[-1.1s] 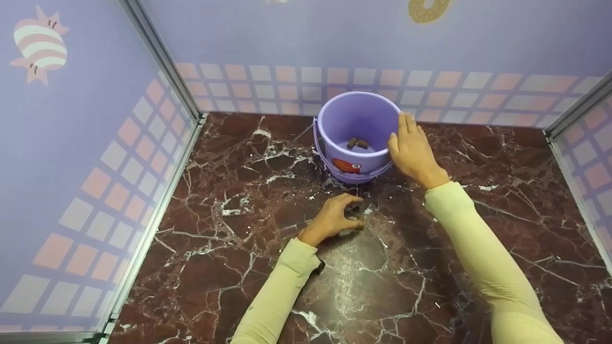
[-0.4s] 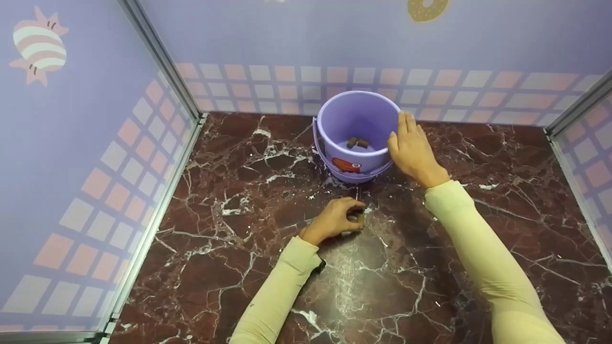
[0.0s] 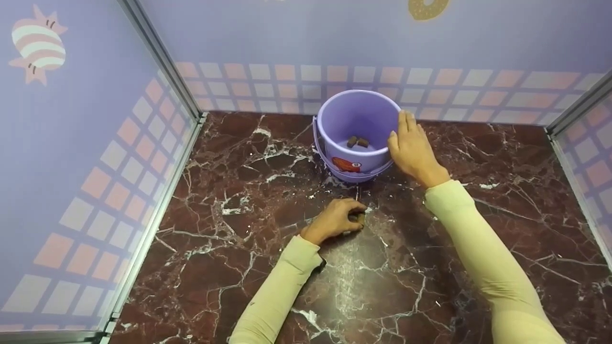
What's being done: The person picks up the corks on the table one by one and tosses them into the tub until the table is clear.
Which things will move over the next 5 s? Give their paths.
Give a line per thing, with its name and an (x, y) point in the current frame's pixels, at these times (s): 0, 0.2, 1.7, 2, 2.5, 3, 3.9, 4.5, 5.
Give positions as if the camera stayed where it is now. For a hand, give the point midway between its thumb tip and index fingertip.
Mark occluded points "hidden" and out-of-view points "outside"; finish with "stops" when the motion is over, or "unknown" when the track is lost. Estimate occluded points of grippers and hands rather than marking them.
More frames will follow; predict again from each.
small brown cork: (361, 218) (362, 219) (361, 215) (360, 212) (357, 204) (355, 199) (352, 187) (353, 175) (354, 163)
left hand: (361, 213) (361, 214) (360, 209) (359, 206) (355, 199) (353, 194) (350, 182) (350, 171) (351, 158)

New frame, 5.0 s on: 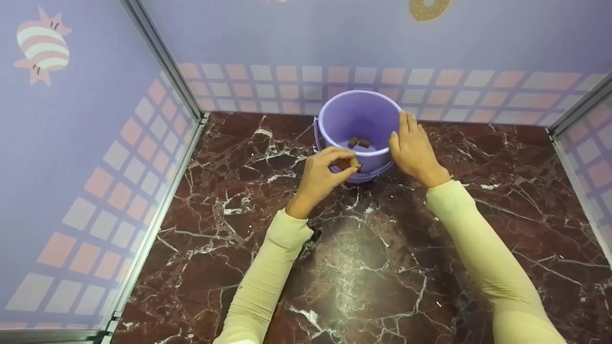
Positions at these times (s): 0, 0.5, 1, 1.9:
small brown cork: (355, 163) (352, 150) (352, 140) (354, 134)
left hand: (352, 159) (351, 146) (350, 136) (352, 130)

